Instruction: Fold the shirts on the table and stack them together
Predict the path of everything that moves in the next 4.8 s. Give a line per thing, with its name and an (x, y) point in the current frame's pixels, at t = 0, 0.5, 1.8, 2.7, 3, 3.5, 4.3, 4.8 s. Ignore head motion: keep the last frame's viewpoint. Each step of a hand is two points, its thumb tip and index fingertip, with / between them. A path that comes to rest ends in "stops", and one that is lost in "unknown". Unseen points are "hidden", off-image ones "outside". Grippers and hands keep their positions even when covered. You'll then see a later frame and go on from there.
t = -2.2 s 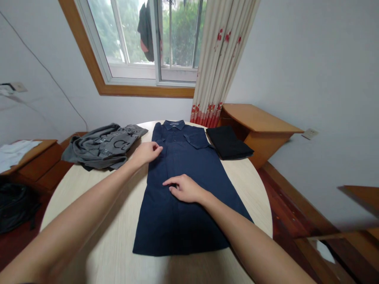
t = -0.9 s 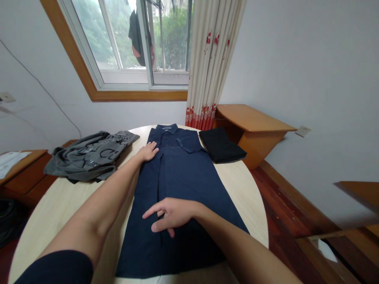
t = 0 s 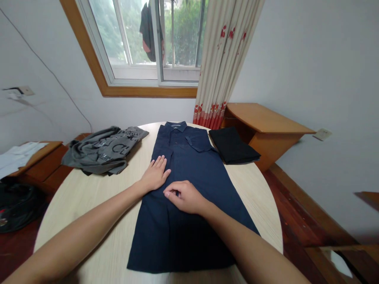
left hand: (170, 171)/(167, 160) (160, 213)/(161, 190) (142, 230)/(139, 235) (132, 231)/(127, 234) (142, 221)/(137, 219) (145, 212)/(148, 207) (146, 210)/(145, 206) (149, 214)/(147, 210)
right hand: (166, 194)/(164, 197) (177, 181)/(175, 182) (176, 181)/(174, 180) (176, 180)/(175, 181) (171, 195)/(164, 188) (150, 231)/(153, 229) (158, 204)/(157, 201) (162, 195)/(160, 192)

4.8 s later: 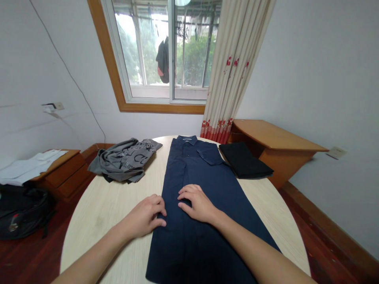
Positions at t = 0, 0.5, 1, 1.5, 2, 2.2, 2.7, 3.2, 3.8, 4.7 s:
left hand: (168, 223)/(165, 219) (163, 217)/(160, 224) (168, 237)/(172, 202) (167, 238)/(175, 228) (152, 269)/(156, 264) (162, 249)/(160, 248) (167, 264)/(180, 209) (171, 216)/(176, 207) (163, 207)/(168, 197) (161, 209)/(159, 210)
right hand: (179, 205)/(177, 202) (180, 206)/(178, 200) (180, 205)/(177, 195) (181, 204)/(178, 192) (181, 203)/(177, 192) unknown

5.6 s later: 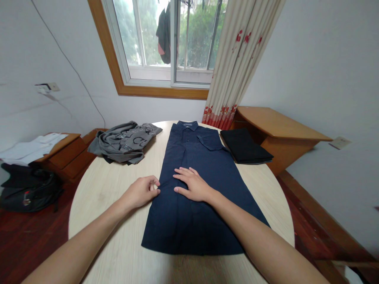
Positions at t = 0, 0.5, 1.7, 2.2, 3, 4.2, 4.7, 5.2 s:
left hand: (159, 191)/(159, 188) (167, 205)/(169, 181) unknown
right hand: (174, 190)/(171, 177) (171, 198)/(170, 176) (178, 180)/(176, 169) (178, 179)/(177, 169) (171, 187)/(168, 175) (168, 196)/(165, 178) (167, 197)/(164, 179) (167, 200)/(163, 183)

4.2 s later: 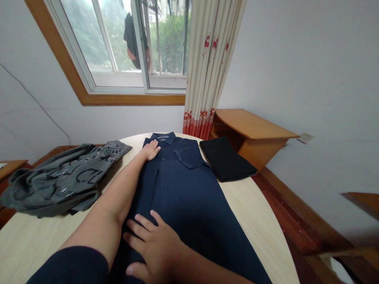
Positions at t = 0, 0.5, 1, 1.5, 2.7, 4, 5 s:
navy blue collared shirt: (178, 196) (175, 197) (174, 203) (174, 203) (183, 199) (175, 198) (173, 193)
left hand: (160, 147)/(157, 142) (155, 149)/(152, 143) (142, 198)/(144, 184) (138, 200)/(143, 189) (140, 199)/(146, 190) (140, 201)/(144, 190) (140, 194)/(143, 184)
right hand: (122, 278)/(123, 235) (121, 280)/(121, 237) (123, 280)/(122, 241) (135, 244)/(133, 225) (195, 157)/(199, 153) (171, 154)/(174, 148) (170, 142)/(172, 138)

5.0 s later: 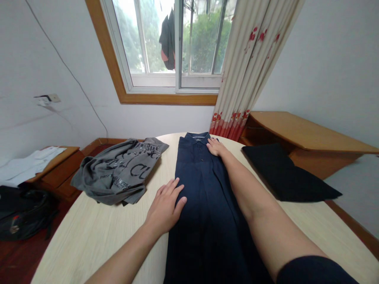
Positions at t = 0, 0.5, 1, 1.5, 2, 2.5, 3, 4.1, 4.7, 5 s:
navy blue collared shirt: (204, 199) (205, 199) (204, 201) (208, 206) (209, 209) (209, 210) (208, 210) stops
right hand: (206, 143)/(207, 139) (207, 147)/(207, 142) (212, 170)/(212, 162) (230, 222)/(223, 199) (225, 253)/(217, 215) (264, 265)/(239, 263) (266, 283)/outside (231, 231)/(231, 203) (214, 180)/(219, 168) (217, 205)/(217, 186)

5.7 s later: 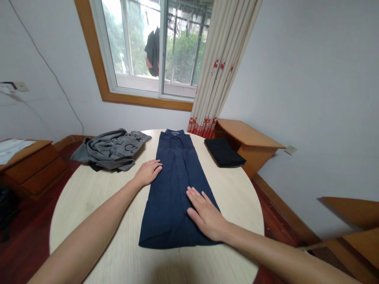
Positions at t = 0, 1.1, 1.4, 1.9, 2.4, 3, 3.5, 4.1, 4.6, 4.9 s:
navy blue collared shirt: (176, 176) (178, 176) (179, 179) (190, 198) (175, 180) stops
left hand: (162, 167)/(163, 166) (157, 183)/(166, 182) (160, 191)/(168, 194) (166, 228)/(162, 234) (156, 162)/(152, 167) (156, 160)/(158, 159) (156, 159)/(152, 153) (157, 153)/(154, 154) (157, 151)/(155, 149) (156, 150)/(152, 146)
right hand: (187, 209)/(184, 191) (200, 185)/(193, 180) (201, 190)/(195, 190) (233, 204)/(223, 203) (193, 162)/(196, 164) (194, 162)/(198, 166) (194, 164)/(194, 166) (190, 155)/(190, 154) (193, 154)/(193, 150) (195, 155)/(196, 149)

